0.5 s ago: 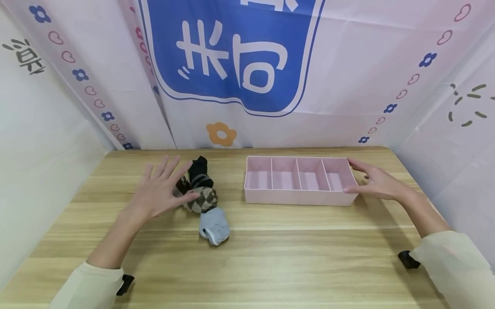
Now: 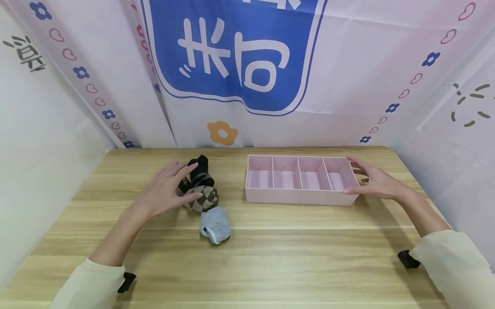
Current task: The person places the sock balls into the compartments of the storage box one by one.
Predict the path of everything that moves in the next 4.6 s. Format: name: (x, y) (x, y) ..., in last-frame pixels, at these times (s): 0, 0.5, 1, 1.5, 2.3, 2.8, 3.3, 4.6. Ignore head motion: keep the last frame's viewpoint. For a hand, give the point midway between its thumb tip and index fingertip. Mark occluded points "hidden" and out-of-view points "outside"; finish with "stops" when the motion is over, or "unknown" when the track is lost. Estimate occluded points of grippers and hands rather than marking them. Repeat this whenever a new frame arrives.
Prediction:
gray and brown sock ball: (182, 185) (182, 185) (182, 185) (176, 187) (176, 187) (173, 185) (187, 177) (235, 170)
left hand: (192, 178) (188, 177) (180, 178) (174, 187) (173, 188) (170, 184) (185, 176) (231, 169)

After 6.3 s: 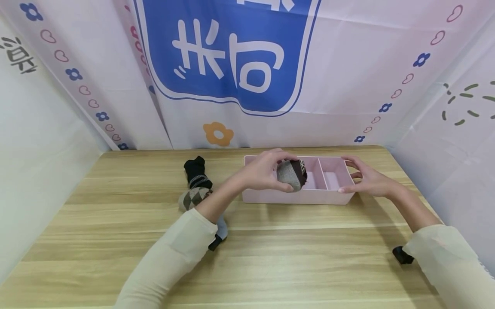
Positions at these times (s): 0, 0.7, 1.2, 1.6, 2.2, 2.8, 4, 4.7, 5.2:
gray and brown sock ball: (292, 175) (308, 172) (323, 167) (329, 168) (336, 169) (335, 177) stops
left hand: (288, 174) (306, 171) (320, 168) (326, 168) (332, 167) (332, 176) (312, 173) (264, 172) (220, 170)

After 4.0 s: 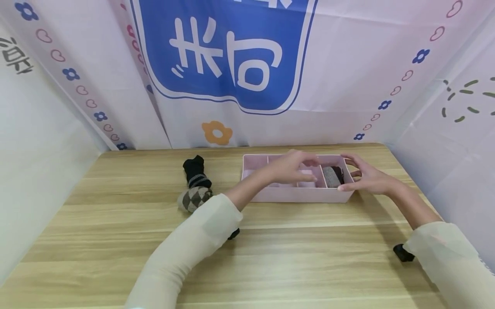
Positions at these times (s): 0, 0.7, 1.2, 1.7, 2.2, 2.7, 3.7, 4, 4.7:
black striped sock ball: (196, 173) (196, 173) (196, 173) (196, 173) (196, 173) (196, 172) (195, 171) (196, 169) (201, 162)
left hand: (311, 171) (262, 171) (219, 169) (188, 170) (187, 171) (189, 171) (189, 170) (189, 168) (194, 160)

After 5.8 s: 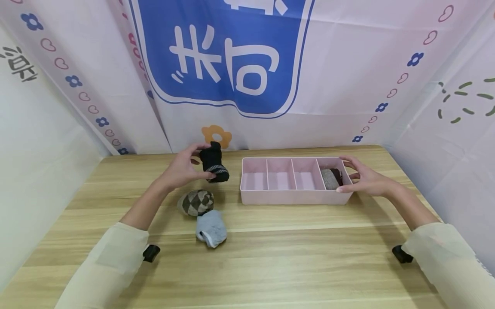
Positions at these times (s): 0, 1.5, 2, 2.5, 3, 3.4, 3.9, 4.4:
black striped sock ball: (213, 163) (271, 162) (286, 164) (295, 168) (301, 168) (304, 169) (307, 172) (307, 176)
left hand: (206, 161) (264, 160) (279, 162) (290, 165) (294, 165) (298, 166) (301, 170) (300, 176)

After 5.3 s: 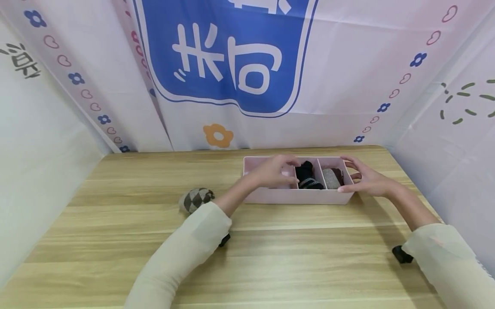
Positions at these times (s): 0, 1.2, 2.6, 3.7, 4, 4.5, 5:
argyle sock ball: (196, 201) (196, 201) (195, 195) (197, 189) (206, 185) (218, 178) (229, 173)
left hand: (292, 173) (226, 182) (195, 184) (189, 187) (198, 183) (210, 178) (220, 173)

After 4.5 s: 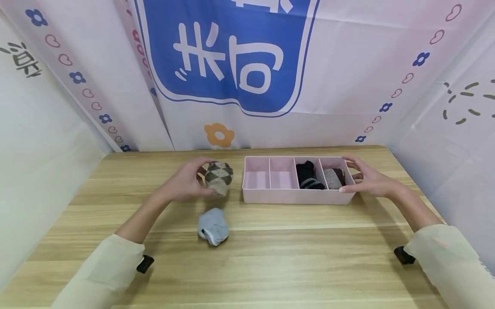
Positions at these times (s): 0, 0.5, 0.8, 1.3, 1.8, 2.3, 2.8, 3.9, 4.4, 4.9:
argyle sock ball: (219, 178) (230, 173) (235, 168) (248, 164) (267, 163) (284, 167) (282, 175) stops
left hand: (211, 178) (221, 172) (228, 168) (240, 163) (259, 163) (277, 166) (277, 175) (274, 174) (246, 171) (227, 190)

